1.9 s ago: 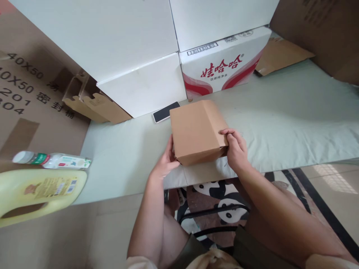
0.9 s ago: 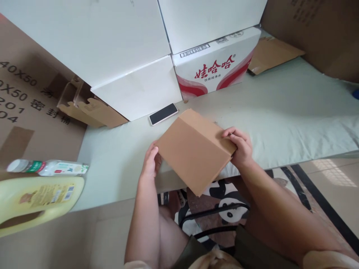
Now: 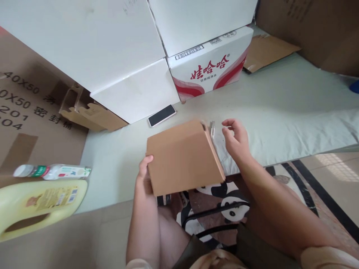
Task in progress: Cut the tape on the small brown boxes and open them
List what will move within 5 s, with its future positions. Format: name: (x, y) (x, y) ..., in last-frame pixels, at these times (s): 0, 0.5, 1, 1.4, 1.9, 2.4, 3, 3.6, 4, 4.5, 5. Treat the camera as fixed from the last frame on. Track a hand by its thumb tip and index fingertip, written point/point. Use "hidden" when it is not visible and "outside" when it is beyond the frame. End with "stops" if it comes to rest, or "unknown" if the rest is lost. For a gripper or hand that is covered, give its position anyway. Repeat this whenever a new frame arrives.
small brown cardboard box: (173, 156) (157, 137) (160, 137) (171, 138) (174, 139) (173, 139) (173, 139) (175, 140) stops
white utility knife: (213, 132) (211, 142) (203, 141) (201, 147) hidden hidden hidden hidden hidden hidden (197, 169)
right hand: (223, 129)/(220, 126) (211, 144)/(209, 138) (207, 147)/(204, 141) (202, 150)/(199, 148) (201, 153)/(200, 151) (201, 153)/(200, 151) (200, 157)/(198, 153) (199, 155)/(198, 155) (198, 155)/(200, 157) stops

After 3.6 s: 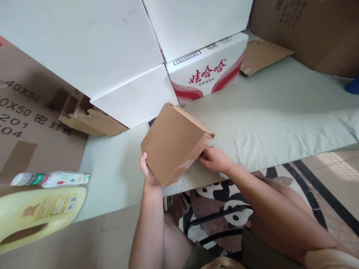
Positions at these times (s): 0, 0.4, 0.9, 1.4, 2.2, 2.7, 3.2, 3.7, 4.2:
small brown cardboard box: (175, 143) (177, 144) (177, 144) (177, 144) (178, 144) (169, 138) (159, 130) (163, 131) (171, 130)
white utility knife: hidden hidden hidden (199, 173) (199, 173) (199, 173) (196, 170) (208, 137) (211, 140)
left hand: (144, 152)/(156, 144) (146, 151)/(158, 144) (146, 151)/(157, 144) (146, 151)/(157, 144) (146, 151)/(158, 144) (142, 152)/(150, 144) (139, 152)/(147, 144) (143, 150)/(150, 144) (154, 150)/(156, 145)
right hand: (200, 158)/(199, 159) (199, 159)/(201, 161) (199, 159)/(202, 162) (198, 159)/(201, 162) (199, 159)/(201, 163) (197, 156)/(193, 148) (194, 170)/(188, 157) (204, 152)/(200, 145) (197, 156)/(194, 141)

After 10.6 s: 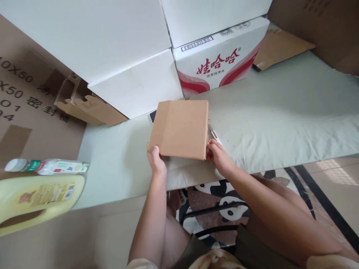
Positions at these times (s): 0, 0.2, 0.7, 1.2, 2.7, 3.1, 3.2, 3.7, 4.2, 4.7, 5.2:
small brown cardboard box: (179, 130) (180, 130) (180, 130) (180, 129) (184, 124) (184, 123) (182, 123) (182, 123) (153, 114) (185, 132) (186, 124)
left hand: (155, 145)/(156, 142) (155, 145)/(156, 142) (156, 144)/(156, 138) (150, 147)/(154, 138) (175, 146)/(157, 138) (179, 149)/(159, 139) (174, 147)/(153, 137) (180, 151)/(163, 140) (136, 144)/(143, 141) unknown
right hand: (205, 145)/(209, 149) (205, 145)/(208, 149) (205, 145)/(209, 149) (205, 144)/(209, 148) (213, 138)/(210, 132) unknown

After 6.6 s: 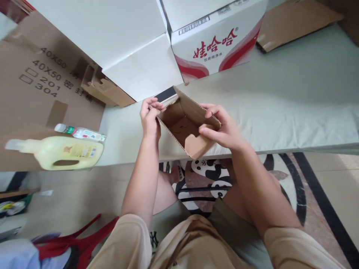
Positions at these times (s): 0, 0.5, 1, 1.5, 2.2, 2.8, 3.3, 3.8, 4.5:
small brown cardboard box: (187, 124) (184, 134) (177, 144) (185, 128) (180, 131) (201, 124) (202, 123) (200, 124) (203, 124)
white utility knife: (206, 118) (206, 118) (206, 118) (206, 118) (207, 120) (244, 93) (225, 110) stops
left hand: (158, 101)/(157, 102) (173, 121)/(171, 114) (153, 141)/(150, 130) (161, 136)/(173, 136) (173, 152)/(183, 144) (204, 148)/(215, 142) stops
right hand: (197, 132)/(204, 122) (194, 156)/(186, 141) (194, 127)/(190, 130) (196, 131)/(183, 121) (207, 125)/(205, 119) (228, 96)/(222, 91) (216, 111)/(214, 107) (209, 113)/(214, 110) (212, 106)/(210, 105)

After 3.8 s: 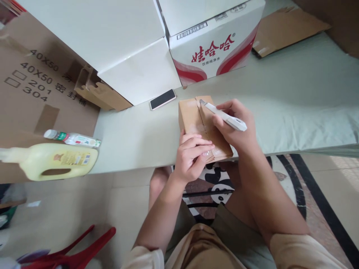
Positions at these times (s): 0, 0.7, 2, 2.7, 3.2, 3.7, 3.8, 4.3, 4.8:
white utility knife: (224, 116) (227, 113) (216, 117) (208, 119) (205, 122) (202, 126) (203, 126) (211, 127) (236, 138)
left hand: (205, 151)/(217, 149) (208, 151)/(220, 149) (206, 149)/(206, 154) (205, 150)/(205, 155) (206, 154)/(206, 158) (201, 156)/(202, 160) (202, 157)/(203, 161) (202, 156)/(201, 160) (206, 144)/(205, 149)
right hand: (212, 117)/(217, 114) (216, 109)/(213, 108) (211, 120)/(206, 110) (204, 124)/(199, 112) (203, 126)/(197, 117) (203, 132)/(195, 121) (203, 134)/(194, 122) (203, 127)/(201, 131) (218, 127)/(226, 143)

